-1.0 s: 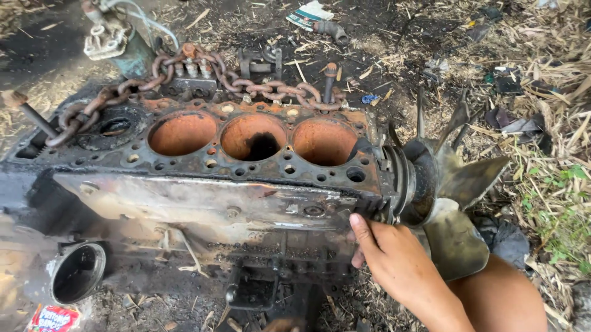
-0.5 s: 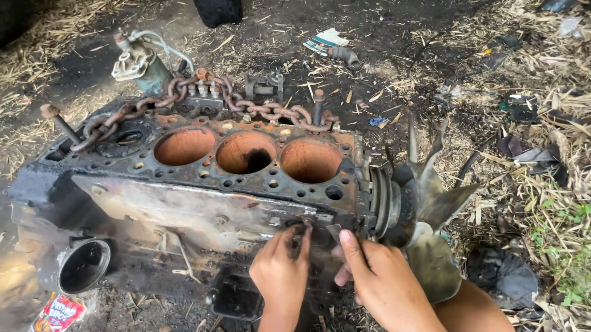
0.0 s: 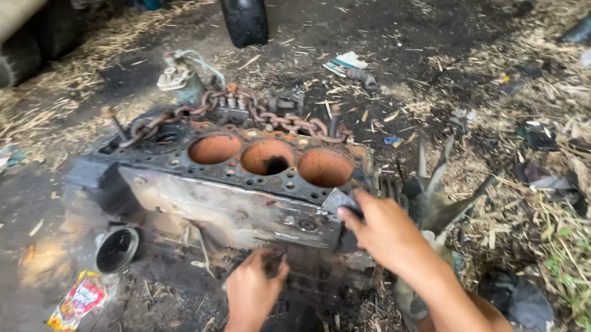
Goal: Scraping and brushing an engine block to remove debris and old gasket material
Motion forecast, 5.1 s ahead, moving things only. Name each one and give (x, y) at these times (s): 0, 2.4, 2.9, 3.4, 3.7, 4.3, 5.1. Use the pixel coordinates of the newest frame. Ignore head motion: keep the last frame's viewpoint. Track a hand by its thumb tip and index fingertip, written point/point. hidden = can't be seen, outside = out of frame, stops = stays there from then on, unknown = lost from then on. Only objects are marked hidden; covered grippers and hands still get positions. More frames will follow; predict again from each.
wooden-handled metal scraper: (353, 208) hidden (311, 186) (326, 189) (333, 194) (339, 198) (336, 190)
left hand: (281, 263)/(272, 258) (240, 161)/(235, 152) (232, 160)/(223, 152) (231, 158)/(220, 158) (230, 159)/(218, 155) (226, 159)/(218, 156) (227, 159)/(223, 160)

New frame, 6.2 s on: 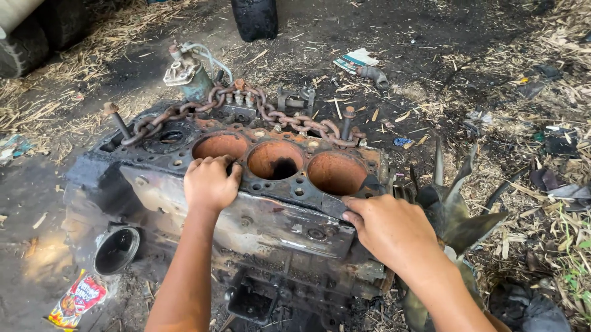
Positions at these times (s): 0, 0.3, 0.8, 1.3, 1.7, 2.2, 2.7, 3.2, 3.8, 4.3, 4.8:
wooden-handled metal scraper: (345, 209) (343, 201) (334, 200) (338, 201) (350, 216) (334, 200) (289, 192) (285, 185) (295, 177) (290, 174) (294, 171)
left hand: (236, 166)/(228, 163) (237, 167)/(232, 166) (236, 167)/(232, 166) (239, 167)/(234, 163) (240, 200)/(235, 175) (238, 305)/(239, 276) (248, 305)/(247, 281) (243, 309)/(246, 286) (245, 310)/(247, 288) (256, 312)/(261, 287) (253, 311)/(260, 289)
right hand: (354, 216)/(349, 208) (347, 201)/(344, 198) (338, 207)/(335, 203) (341, 214)/(335, 202) (347, 203)/(341, 190) (336, 212)/(330, 192) (293, 203)/(291, 196) (295, 197)/(289, 191) (313, 185)/(293, 173) (310, 173)/(287, 166) (325, 173)/(291, 166)

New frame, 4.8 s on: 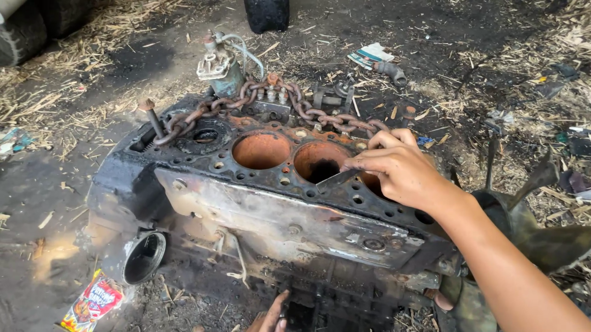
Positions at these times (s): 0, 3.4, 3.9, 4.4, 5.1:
wooden-handled metal scraper: (349, 173) (422, 168) (414, 133) (439, 124) (444, 146)
right hand: (384, 176)/(346, 168) (434, 137)/(437, 160) (414, 104)/(420, 128) (471, 83)/(447, 106) (452, 115)/(444, 136)

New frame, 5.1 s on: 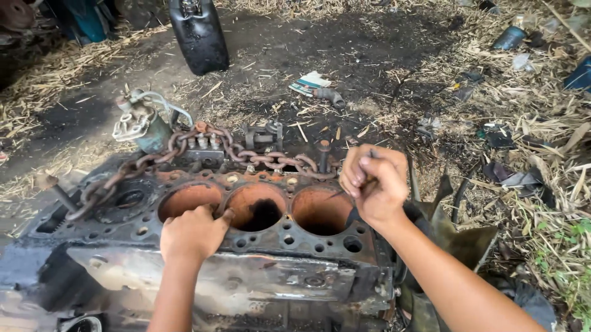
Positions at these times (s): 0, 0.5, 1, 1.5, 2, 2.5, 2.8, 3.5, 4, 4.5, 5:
wooden-handled metal scraper: (362, 189) (312, 173) (301, 166) (279, 192) (256, 158) (253, 173) (262, 177) (280, 239) (235, 181) (255, 181) (234, 172)
left hand: (229, 215)/(210, 221) (223, 216)/(204, 222) (222, 218)/(203, 225) (221, 218)/(201, 226) (217, 222)/(199, 229) (216, 222)/(198, 230) (213, 222)/(197, 230) (291, 251)/(284, 220) (203, 149)/(207, 172) (229, 157)/(240, 170) (219, 149)/(219, 156)
right hand: (362, 157)/(361, 177) (306, 152)/(308, 174) (297, 142)/(295, 166) (253, 192)/(257, 207) (238, 119)/(241, 158) (246, 140)/(245, 170) (252, 153)/(253, 176) (297, 312)/(310, 243) (322, 326)/(327, 305) (322, 316)/(330, 309) (323, 314)/(328, 302)

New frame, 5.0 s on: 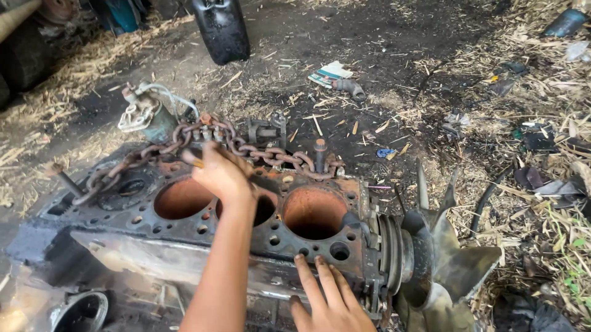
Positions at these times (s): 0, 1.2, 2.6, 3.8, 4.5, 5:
wooden-handled metal scraper: (222, 168) (209, 158) (236, 162) (242, 154) (252, 168) (346, 217)
left hand: (209, 145)/(207, 152) (196, 137)/(191, 143) (232, 150)/(228, 157) (243, 136)/(248, 146) (243, 144)/(250, 152) (370, 214)/(360, 211)
right hand: (296, 308)/(302, 298) (299, 311)/(311, 309) (297, 315)/(308, 313) (302, 322)/(309, 316) (301, 324)/(307, 314) (319, 271)/(335, 217)

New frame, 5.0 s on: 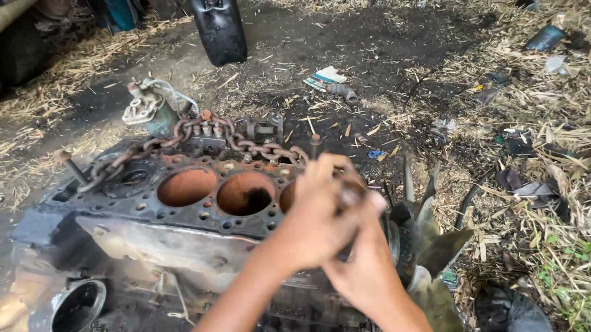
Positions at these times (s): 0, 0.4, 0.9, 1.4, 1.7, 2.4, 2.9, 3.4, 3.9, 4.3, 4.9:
wooden-handled metal scraper: (347, 197) (355, 184) (306, 151) (298, 155) (298, 151) (292, 147) (272, 153) (269, 133) (277, 134) (269, 139) (259, 151)
left hand: (371, 191)/(360, 192) (242, 174)/(231, 174) (229, 181)/(219, 183) (222, 180)/(216, 184) (223, 181)/(216, 184) (219, 181)/(215, 185) (219, 183)/(215, 185) (218, 185)/(216, 185) (218, 185)/(216, 185) (215, 185)/(215, 187) (213, 186)/(211, 186)
right hand: (320, 248)/(337, 199) (366, 150)/(358, 157) (323, 105)/(314, 126) (322, 115)/(308, 130) (318, 117)/(305, 131) (302, 107)/(298, 123) (270, 128)/(260, 148) (268, 100)/(261, 129) (275, 104)/(266, 129) (281, 103)/(277, 132) (255, 132)/(263, 157)

